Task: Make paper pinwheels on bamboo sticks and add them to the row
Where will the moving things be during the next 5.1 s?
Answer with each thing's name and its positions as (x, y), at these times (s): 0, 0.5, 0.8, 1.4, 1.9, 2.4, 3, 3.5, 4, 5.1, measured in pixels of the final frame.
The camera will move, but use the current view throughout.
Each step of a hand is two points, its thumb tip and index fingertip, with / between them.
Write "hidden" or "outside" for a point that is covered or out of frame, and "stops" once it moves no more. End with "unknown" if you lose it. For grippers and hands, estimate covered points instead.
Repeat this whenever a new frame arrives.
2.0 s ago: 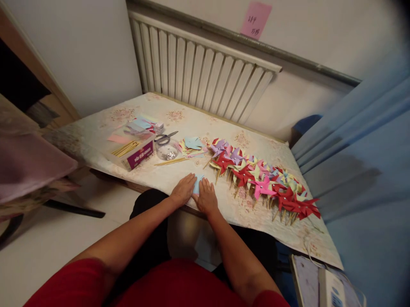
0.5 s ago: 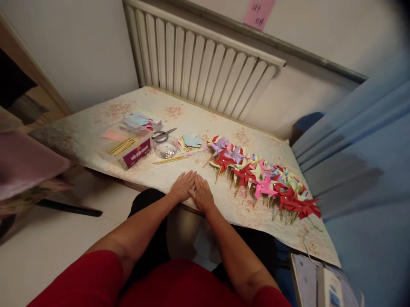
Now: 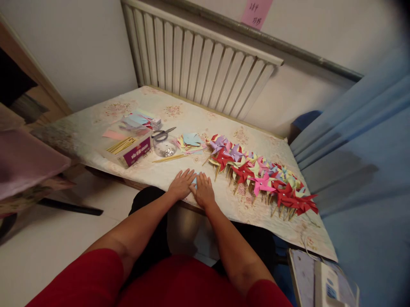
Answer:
left hand: (195, 184)/(197, 175) (192, 186)/(195, 176) (191, 186)/(194, 177) (191, 186)/(194, 177) (188, 187)/(191, 177) (179, 178)/(179, 170) (179, 176)/(181, 170) (185, 179)/(190, 171) (196, 182)/(199, 176) (197, 187)/(200, 177)
right hand: (190, 186)/(197, 175) (191, 193)/(199, 179) (195, 201)/(202, 187) (186, 199)/(192, 184) (192, 203)/(197, 188) (198, 210)/(203, 195) (181, 196)/(188, 180) (181, 197)/(187, 181) (181, 197)/(183, 180) (192, 208)/(197, 192)

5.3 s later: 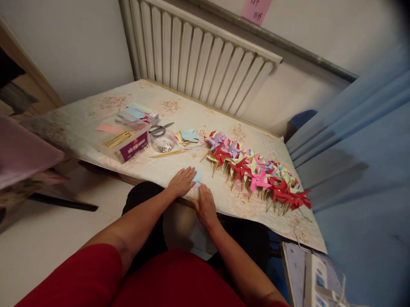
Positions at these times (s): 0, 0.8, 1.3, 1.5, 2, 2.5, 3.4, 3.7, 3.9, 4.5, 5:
light blue paper square: (197, 177) (197, 177) (197, 177) (197, 177) (197, 177) (197, 177) (190, 177) (193, 174) (198, 171) (209, 172) (210, 179)
right hand: (194, 200)/(198, 185) (187, 180)/(194, 170) (189, 180)/(195, 171) (191, 183)/(198, 173) (208, 189)/(209, 183) (204, 187)/(201, 185) (201, 185)/(199, 184) (208, 180)/(204, 181) (210, 179)/(207, 179) (220, 182)/(218, 182) (222, 189)/(220, 188)

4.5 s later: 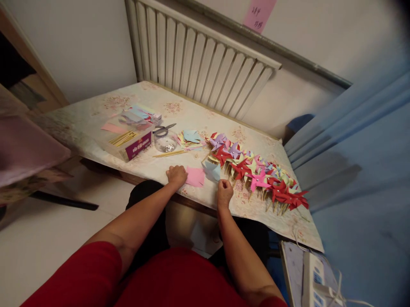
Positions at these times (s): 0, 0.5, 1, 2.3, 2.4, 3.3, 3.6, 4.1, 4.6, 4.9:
light blue paper square: (212, 171) (212, 178) (213, 178) (201, 188) (201, 189) (210, 199) stops
pink paper square: (195, 177) (191, 173) (185, 166) stops
left hand: (186, 172)/(185, 175) (184, 169)/(184, 170) (176, 162)/(177, 162) (198, 188)/(200, 183) (198, 189)/(200, 183) (206, 198)/(208, 194) (205, 205)/(207, 201) stops
right hand: (222, 182)/(219, 182) (223, 188)/(221, 188) (223, 188)/(221, 187) (207, 204)/(204, 201) (210, 203)/(209, 200) (210, 199)/(210, 195) (211, 199)/(211, 196) (208, 201)/(209, 199) stops

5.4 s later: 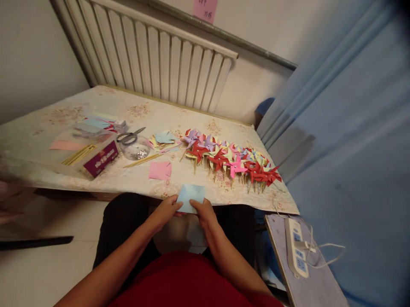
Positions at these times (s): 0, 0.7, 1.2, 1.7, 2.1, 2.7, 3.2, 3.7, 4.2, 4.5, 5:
left hand: (186, 203)/(186, 202) (186, 204)/(186, 204) (184, 203)/(185, 202) (185, 203)/(186, 202) (182, 200)/(182, 187) (181, 207)/(187, 203) (186, 207)/(186, 206) (186, 203)/(184, 208) stops

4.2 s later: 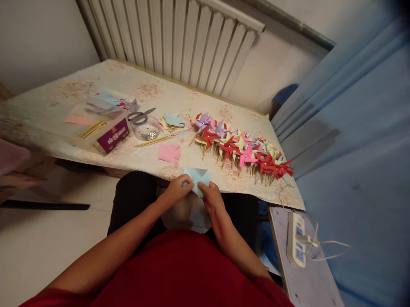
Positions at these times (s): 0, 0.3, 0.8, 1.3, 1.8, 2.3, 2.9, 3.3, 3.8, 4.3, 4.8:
light blue paper square: (197, 180) (198, 180) (198, 180) (200, 179) (199, 180) (197, 187) (199, 194) (199, 194) (200, 187) (200, 183) (200, 182)
left hand: (193, 184)/(190, 188) (193, 184)/(190, 187) (194, 184)/(191, 188) (193, 178)/(190, 177) (198, 183)/(194, 182) (194, 187)/(195, 185) (194, 192)/(196, 191) (194, 194)/(196, 193) (187, 181)/(185, 178) (184, 192)/(184, 193) (185, 195)/(184, 197)
right hand: (198, 182)/(198, 184) (198, 183)/(198, 184) (196, 184)/(197, 183) (199, 182)/(200, 179) (198, 183)/(198, 180) (205, 181)/(201, 182) (200, 191)/(199, 192) (200, 193)/(200, 193) (202, 186)/(200, 184) (201, 182)/(200, 179) (202, 181)/(201, 178)

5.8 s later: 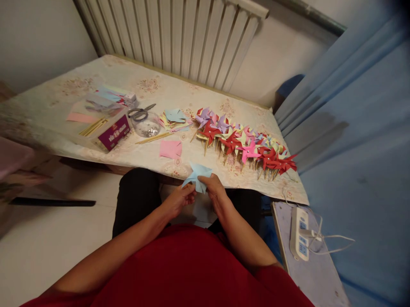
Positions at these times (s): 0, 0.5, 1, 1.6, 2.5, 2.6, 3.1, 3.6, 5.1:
left hand: (196, 185)/(193, 191) (198, 186)/(195, 189) (195, 184)/(193, 186) (194, 180)/(192, 181) stops

